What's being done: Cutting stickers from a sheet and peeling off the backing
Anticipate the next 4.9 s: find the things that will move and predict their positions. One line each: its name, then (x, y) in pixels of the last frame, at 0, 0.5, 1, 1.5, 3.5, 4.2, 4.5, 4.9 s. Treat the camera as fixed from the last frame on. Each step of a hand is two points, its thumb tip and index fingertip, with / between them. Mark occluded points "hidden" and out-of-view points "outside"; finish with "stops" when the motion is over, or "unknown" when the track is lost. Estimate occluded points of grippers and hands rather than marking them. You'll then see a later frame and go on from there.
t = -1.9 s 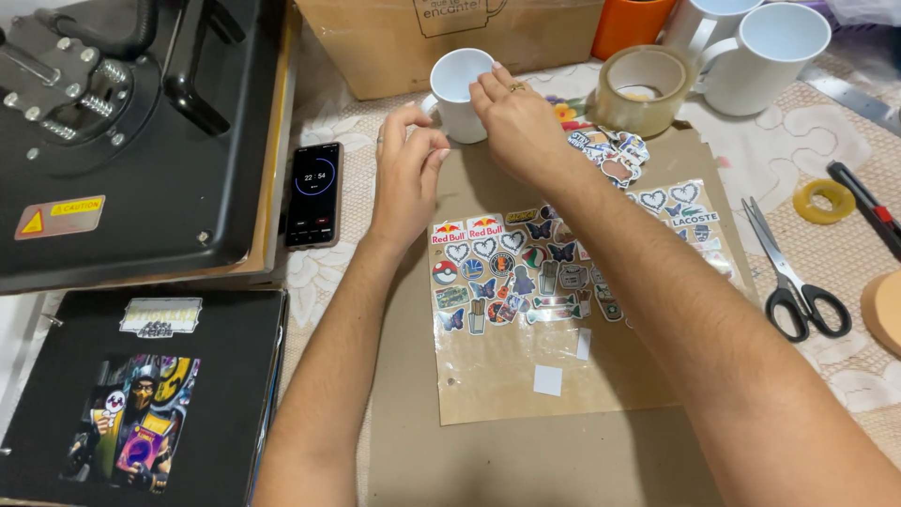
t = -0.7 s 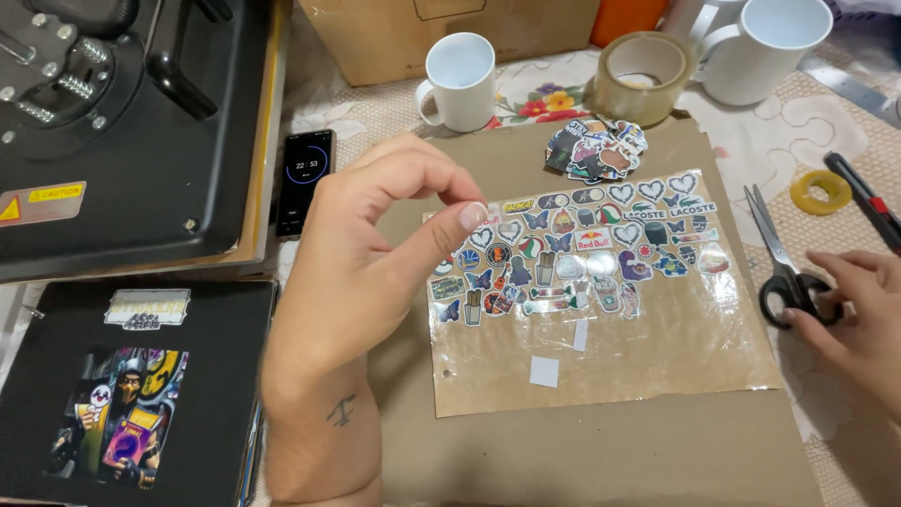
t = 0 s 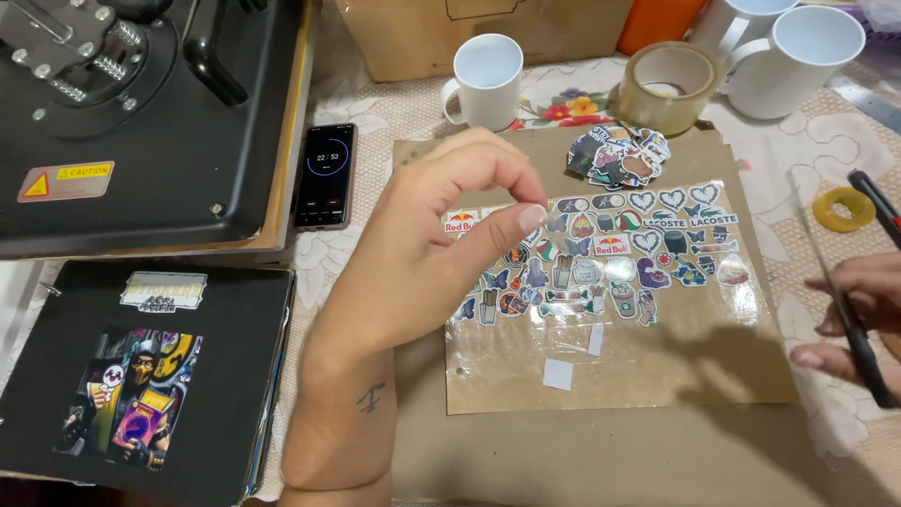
black-handled scissors: (842, 303) (763, 281) (745, 274) (733, 265) hidden hidden (765, 248) (770, 238)
small piece of clear tape: (546, 214) (570, 230) (561, 222) (547, 175) (569, 204) (562, 186) (575, 195) (583, 206)
left hand: (540, 209)/(536, 217) (555, 224)/(560, 233) (551, 215)/(557, 225) (537, 182)/(551, 172) (563, 205)/(535, 80) (549, 190)/(486, 47) (554, 201)/(496, 39) (571, 211)/(512, 45)
right hand: (799, 357)/(809, 287) (775, 377)/(773, 286) (765, 365)/(778, 295) (767, 356)/(757, 242) unknown

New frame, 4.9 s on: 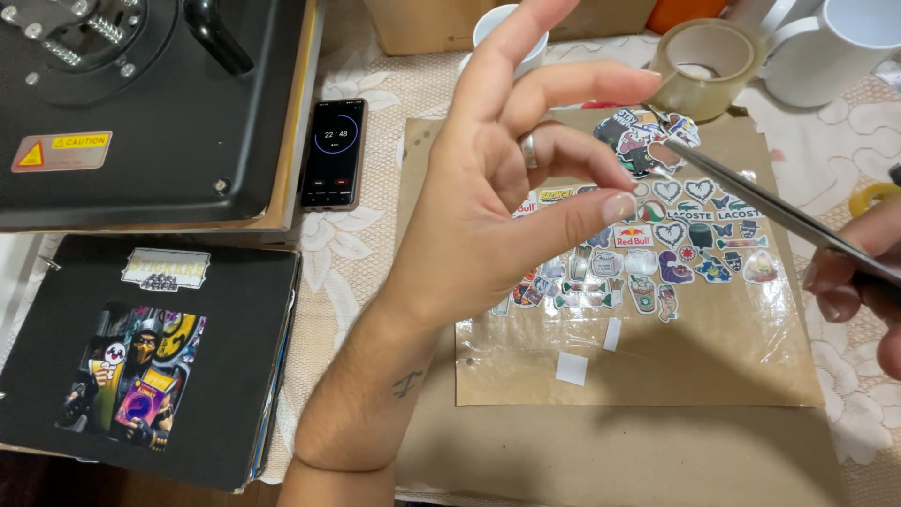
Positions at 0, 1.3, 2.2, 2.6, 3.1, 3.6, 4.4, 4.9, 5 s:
black-handled scissors: (816, 235) (861, 314) (796, 414) (789, 410) (816, 340) (827, 323) (820, 314) stops
small piece of clear tape: (638, 196) (663, 241) (676, 339) (678, 341) (683, 315) (701, 301) (730, 320) (721, 306) (688, 270)
left hand: (627, 200)/(563, 7) (655, 242)/outside (672, 339)/(704, 86) (668, 343)/(708, 83) (670, 314)/(666, 55) (690, 301)/(678, 68) (696, 327)/(688, 99) (697, 313)/(645, 79) (669, 276)/(579, 62)
right hand: (881, 373)/(813, 272) (850, 387)/(860, 316) outside/(760, 422) outside/(757, 416) (775, 397)/(806, 344) (839, 367)/(846, 322) (732, 339)/(737, 305) (731, 312)/(735, 300) (730, 294)/(726, 284)

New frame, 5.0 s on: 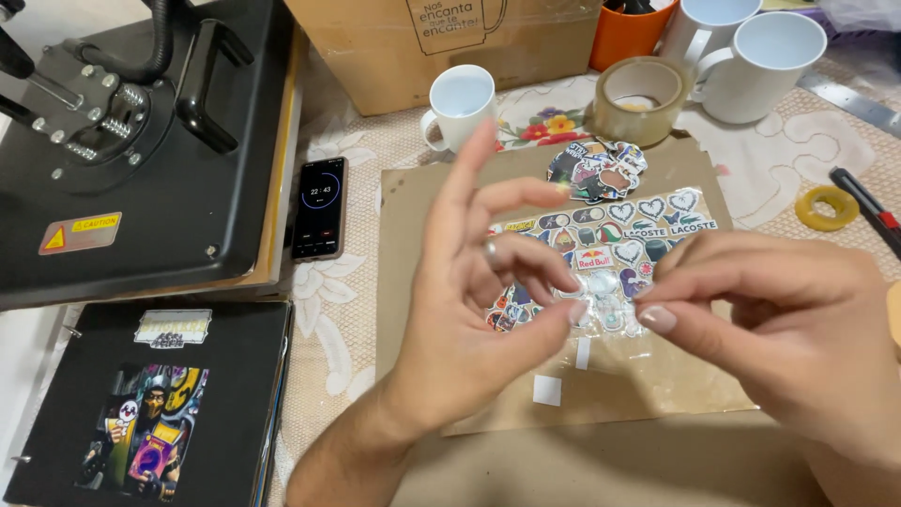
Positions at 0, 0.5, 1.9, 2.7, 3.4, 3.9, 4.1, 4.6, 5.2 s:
small piece of clear tape: (584, 299) hidden (534, 337) (526, 330) (530, 327) hidden hidden hidden hidden
left hand: (573, 305)/(472, 137) (489, 447)/(525, 427) (523, 344)/(402, 268) (521, 331)/(434, 209) (516, 327)/(453, 209) (492, 329)/(408, 222) (514, 378)/(461, 298) (489, 365)/(431, 315) (489, 368)/(431, 315)
right hand: (644, 314)/(641, 306) (581, 355)/(557, 369) (547, 361)/(544, 340) (554, 345)/(541, 326) (575, 348)/(544, 321) (609, 397)/(592, 355) (596, 419)/(594, 386) (622, 384)/(591, 365) (581, 374)/(557, 315)

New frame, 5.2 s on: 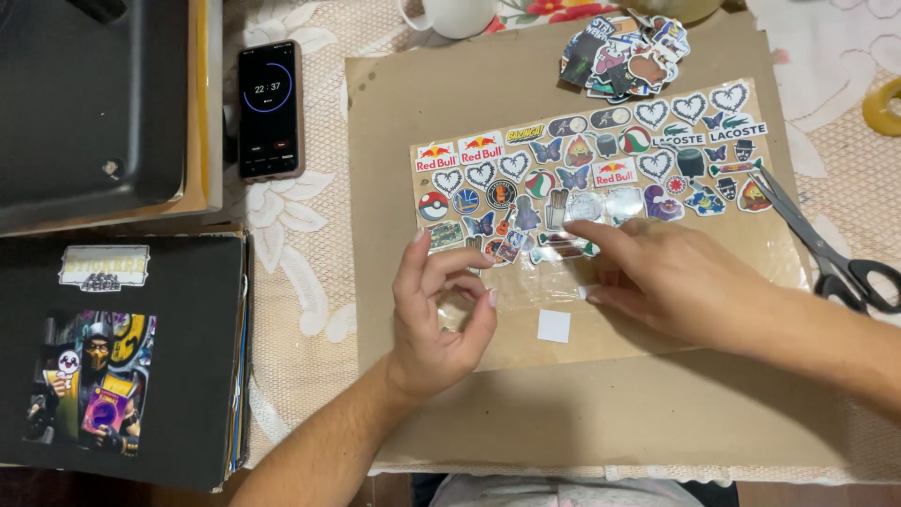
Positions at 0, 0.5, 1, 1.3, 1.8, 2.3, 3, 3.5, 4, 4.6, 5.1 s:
narrow black lettering sticker with white back: (587, 292) (589, 281) (586, 278) (581, 340) (580, 348) (574, 348) (575, 323) (580, 346) (584, 341) (516, 269) (585, 282)
left hand: (492, 297)/(422, 238) (491, 293)/(425, 235) (493, 295)/(430, 234) (556, 364)/(554, 363) (573, 419)/(585, 416) (561, 358)/(564, 348) (556, 332)/(486, 219) (561, 349)/(538, 322) (562, 365)/(558, 328) (470, 284)/(369, 203) (461, 327)/(388, 237)
right hand: (593, 298)/(569, 233) (601, 309)/(601, 280) (598, 311)/(595, 276) (589, 356)/(586, 329) (593, 370)/(587, 353) (586, 363)/(580, 345) (586, 330)/(585, 333) (594, 354)/(602, 348) (593, 358)/(601, 342) (540, 272)/(539, 282) (607, 279)/(612, 296)

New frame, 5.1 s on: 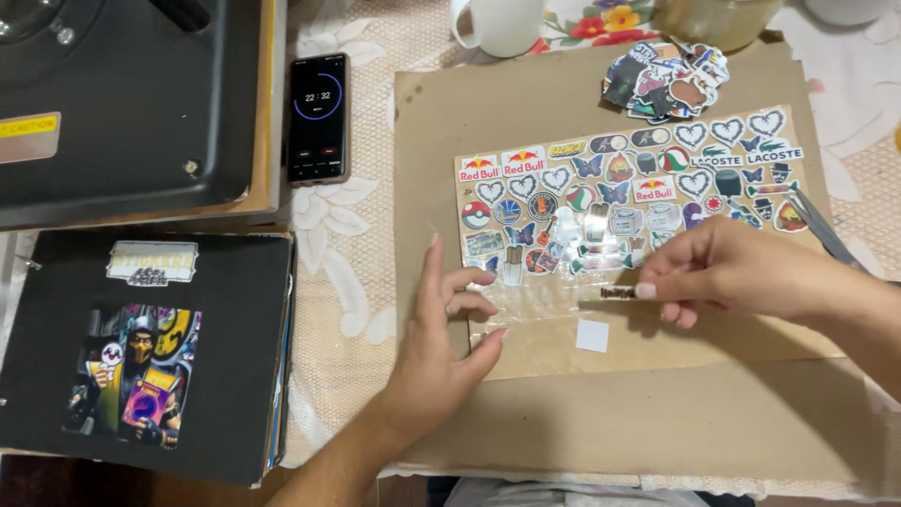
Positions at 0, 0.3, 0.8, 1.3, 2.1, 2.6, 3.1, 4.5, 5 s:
narrow black lettering sticker with white back: (618, 293) (575, 289) (595, 277) (601, 275) (595, 272) (602, 276) stops
left hand: (500, 332)/(437, 242) (550, 330)/(531, 250) (563, 325)/(575, 265) (569, 319)/(595, 280) (570, 320)/(590, 254) (570, 344)/(518, 211) (555, 328)/(528, 274) (723, 276)/(750, 373) (746, 283)/(772, 225)
right hand: (641, 290)/(645, 308) (593, 288)/(602, 302) (608, 278)/(629, 293) (604, 277)/(628, 292) (606, 268)/(626, 267) (621, 304)/(615, 282) (674, 269)/(677, 249) (839, 236)/(875, 212) (779, 207)/(762, 187)

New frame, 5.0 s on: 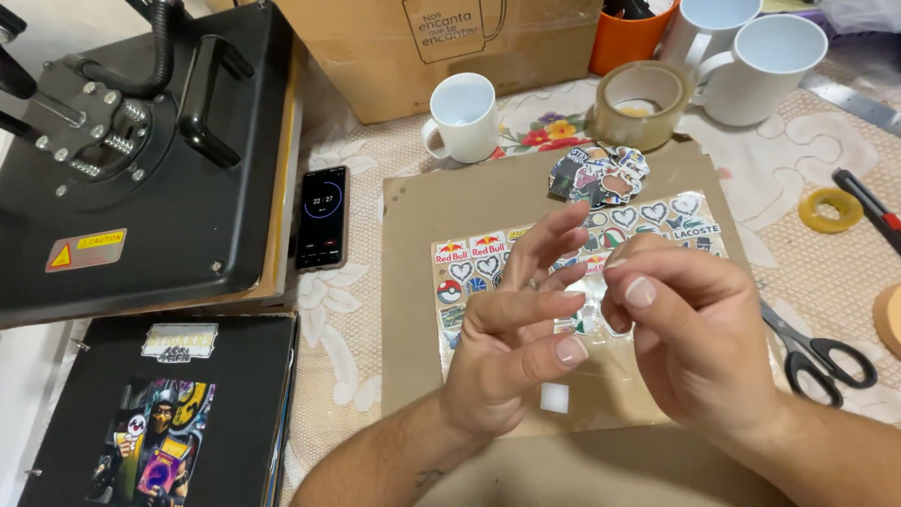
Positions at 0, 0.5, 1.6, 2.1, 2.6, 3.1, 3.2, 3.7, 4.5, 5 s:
square green picture sticker with white back: (555, 397) (555, 397) (555, 397) (555, 397) (555, 397) (555, 397) (555, 397) (555, 397) (555, 401) (580, 381)
left hand: (581, 349)/(569, 309) (600, 353)/(595, 314) (551, 351)/(537, 391) (546, 340)/(548, 322) (555, 315)/(554, 312) (551, 330)/(556, 316) (550, 333)/(554, 319) (523, 318)/(544, 311) (491, 294)/(508, 287) (565, 368)/(570, 359)
right hand: (628, 289)/(615, 275) (637, 309)/(629, 299) (578, 351)/(579, 362) (574, 336)/(574, 345) (579, 328)/(569, 310) (617, 335)/(572, 319) (613, 344)/(575, 320) (618, 362)/(580, 319) (558, 436)/(557, 400) (600, 397)/(584, 385)

